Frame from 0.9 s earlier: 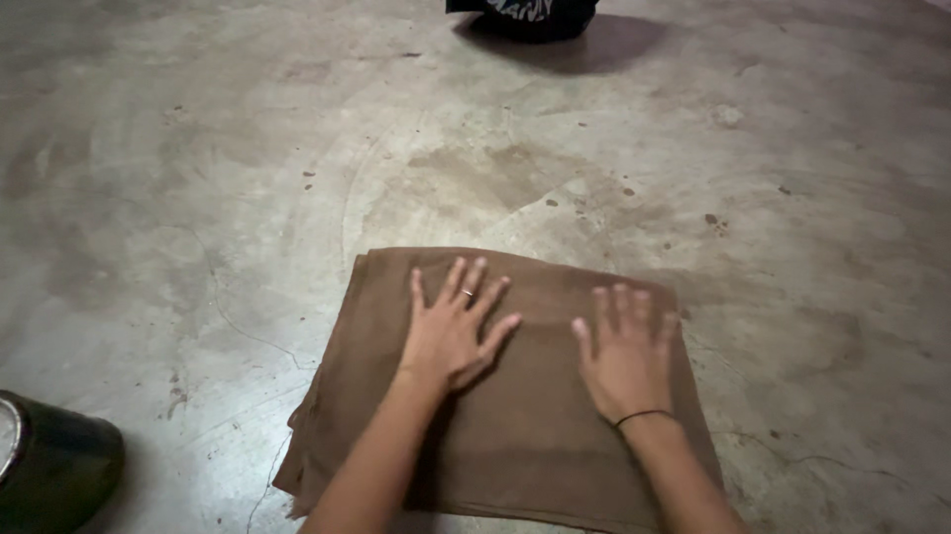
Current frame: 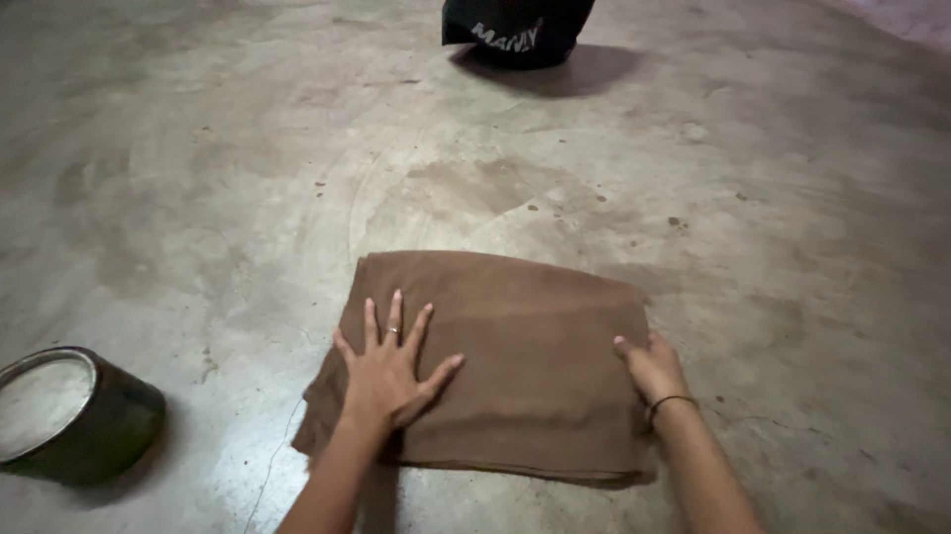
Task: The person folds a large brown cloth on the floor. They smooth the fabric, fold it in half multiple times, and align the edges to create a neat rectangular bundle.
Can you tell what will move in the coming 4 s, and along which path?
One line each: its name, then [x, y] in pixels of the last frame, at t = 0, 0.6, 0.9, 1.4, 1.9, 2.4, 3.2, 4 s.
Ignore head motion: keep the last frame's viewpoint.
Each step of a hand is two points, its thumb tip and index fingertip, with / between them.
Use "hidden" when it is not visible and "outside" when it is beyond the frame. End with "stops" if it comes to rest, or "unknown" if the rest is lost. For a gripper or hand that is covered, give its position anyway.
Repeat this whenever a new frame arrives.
brown cloth: [490, 366] [457, 401] [430, 401] [421, 396] [401, 393] [431, 386] [424, 349] [430, 352]
left hand: [457, 361]/[426, 301] [380, 352]/[376, 361] [318, 355]/[363, 374] [349, 374]/[338, 381] [327, 382]/[302, 371] [361, 283]/[340, 293] [390, 247]/[395, 235] [381, 421]/[370, 396]
right hand: [618, 340]/[632, 338] [519, 303]/[521, 290] [426, 324]/[437, 306] [369, 339]/[375, 327] [414, 350]/[414, 332] [477, 296]/[511, 299] [451, 259]/[464, 251] [480, 397]/[473, 374]

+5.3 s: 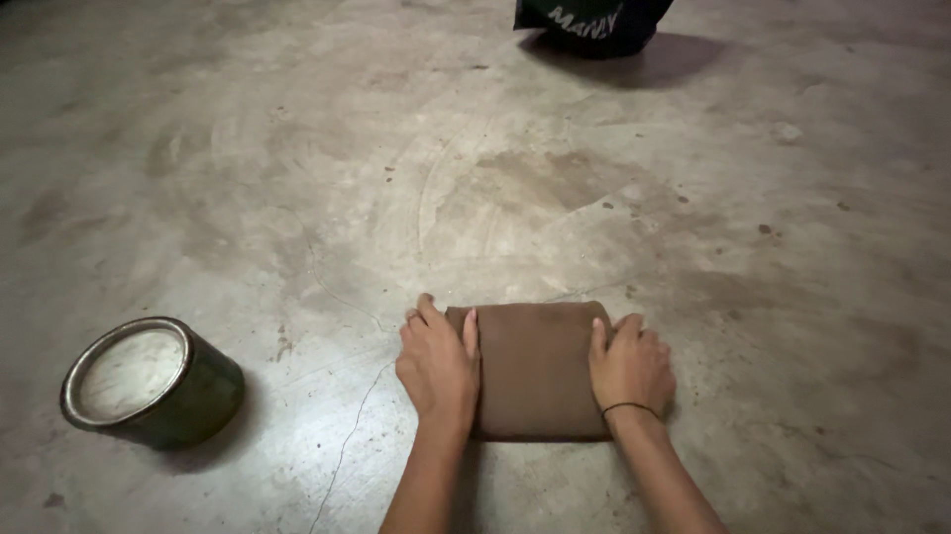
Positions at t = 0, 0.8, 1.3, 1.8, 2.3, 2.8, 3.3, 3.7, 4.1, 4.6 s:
brown cloth: [535, 371] [543, 303] [542, 73] outside hidden hidden hidden hidden hidden hidden
left hand: [472, 305]/[428, 296] [504, 242]/[468, 268] outside/[413, 53] outside unknown
right hand: [598, 320]/[622, 331] [585, 257]/[614, 290] outside outside unknown

